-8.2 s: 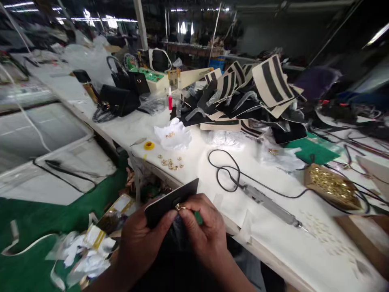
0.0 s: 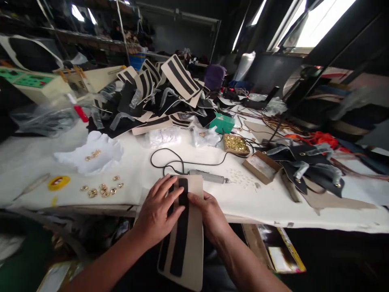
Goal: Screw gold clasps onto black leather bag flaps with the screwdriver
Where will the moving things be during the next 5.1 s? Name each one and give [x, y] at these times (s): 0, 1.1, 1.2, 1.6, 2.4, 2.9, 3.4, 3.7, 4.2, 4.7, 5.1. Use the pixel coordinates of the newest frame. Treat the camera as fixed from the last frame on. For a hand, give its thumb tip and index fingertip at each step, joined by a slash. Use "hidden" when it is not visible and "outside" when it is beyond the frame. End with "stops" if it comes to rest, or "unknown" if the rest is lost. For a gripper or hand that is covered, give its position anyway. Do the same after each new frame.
black leather bag flap with striped beige back: [182, 231] [193, 233] [194, 234] [197, 232] [200, 232] [193, 228] [194, 226] [193, 222] [194, 223] [195, 220] [195, 233]
left hand: [179, 202]/[185, 189] [185, 203]/[187, 194] [185, 203]/[187, 194] [188, 203]/[191, 194] [191, 200]/[193, 194] stops
right hand: [188, 193]/[183, 190] [190, 201]/[187, 201] [191, 201]/[188, 202] [194, 200]/[194, 198] [195, 193]/[202, 192] [195, 193]/[204, 197] [196, 194]/[205, 197] [203, 197]/[208, 195] [206, 191]/[207, 195] [234, 171]/[232, 171] [229, 171]/[229, 172]

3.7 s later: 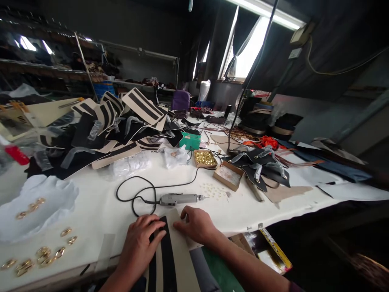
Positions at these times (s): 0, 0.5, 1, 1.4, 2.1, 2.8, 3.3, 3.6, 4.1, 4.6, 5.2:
black leather bag flap with striped beige back: [168, 258] [168, 259] [169, 255] [170, 272] [171, 271] [173, 272] stops
right hand: [176, 223]/[182, 219] [176, 217]/[179, 220] [204, 185]/[203, 186] [200, 187]/[202, 187] [201, 185]/[202, 186] [166, 223]/[166, 227] [167, 224]/[167, 227] [166, 223]/[166, 226] stops

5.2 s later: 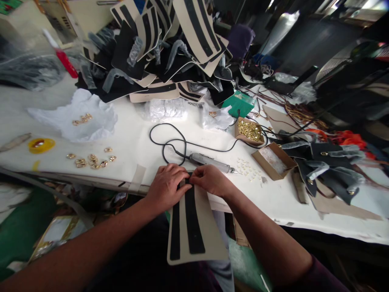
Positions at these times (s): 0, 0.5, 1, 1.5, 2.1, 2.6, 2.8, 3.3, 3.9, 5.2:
black leather bag flap with striped beige back: [194, 221] [193, 219] [193, 219] [193, 220] [192, 220] [192, 222] [192, 222] [193, 223] [193, 224] [190, 206]
grey corded electric screwdriver: [211, 163] [211, 163] [211, 163] [211, 163] [213, 158] [235, 145] [221, 148] [214, 150] [210, 153] [209, 152]
right hand: [191, 180]/[193, 184] [191, 181]/[194, 182] [191, 181]/[194, 182] [195, 176]/[196, 179] [215, 164]/[214, 156] [215, 146]/[213, 157] [194, 153]/[200, 165] [187, 158]/[194, 170] [184, 163]/[192, 169] [205, 155]/[208, 149]

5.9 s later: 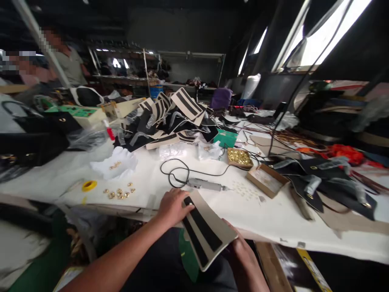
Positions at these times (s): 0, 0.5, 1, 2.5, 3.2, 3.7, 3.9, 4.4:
black leather bag flap with striped beige back: [204, 227] [199, 235] [183, 234] [188, 257] [141, 229] [126, 240] [129, 243] [152, 227]
left hand: [192, 206]/[190, 197] [178, 212]/[174, 201] [187, 219]/[191, 202] [183, 216]/[184, 203] [138, 223]/[143, 218] [130, 224]/[135, 218] [133, 224]/[137, 220] [140, 227]/[150, 222]
right hand: [237, 232]/[222, 219] [233, 224]/[225, 227] [198, 202]/[196, 211] [195, 210]/[193, 203] [140, 186]/[142, 187] [132, 189]/[131, 191] [132, 189]/[133, 193] [154, 204]/[155, 210]

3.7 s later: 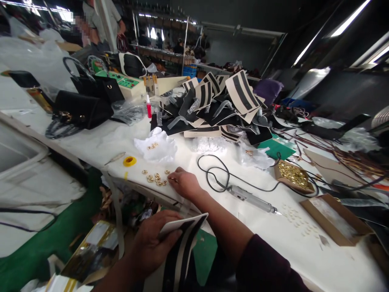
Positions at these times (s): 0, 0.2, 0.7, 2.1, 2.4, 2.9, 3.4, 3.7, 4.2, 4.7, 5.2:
black leather bag flap with striped beige back: [176, 250] [175, 251] [209, 247] outside outside outside outside [264, 284] outside [269, 291] [255, 257]
gold clasp: hidden hidden [216, 228] outside [274, 289] [275, 285] [275, 285] [264, 269] [283, 290] [273, 282] hidden
left hand: [179, 229]/[183, 223] [179, 228]/[182, 224] [193, 241]/[208, 242] [254, 277]/[270, 290] [252, 276]/[267, 287] [249, 276]/[265, 283] [243, 272]/[261, 279] [249, 266]/[266, 274] [254, 279]/[276, 290] [249, 274]/[271, 279] [244, 245]/[248, 249]
right hand: [170, 180]/[168, 180] [171, 180]/[170, 183] [221, 225]/[215, 228] outside [280, 290]/[270, 291] outside/[270, 291] outside/[273, 289] [270, 288]/[263, 273] outside/[282, 289] outside/[271, 283] [264, 257]/[263, 261]

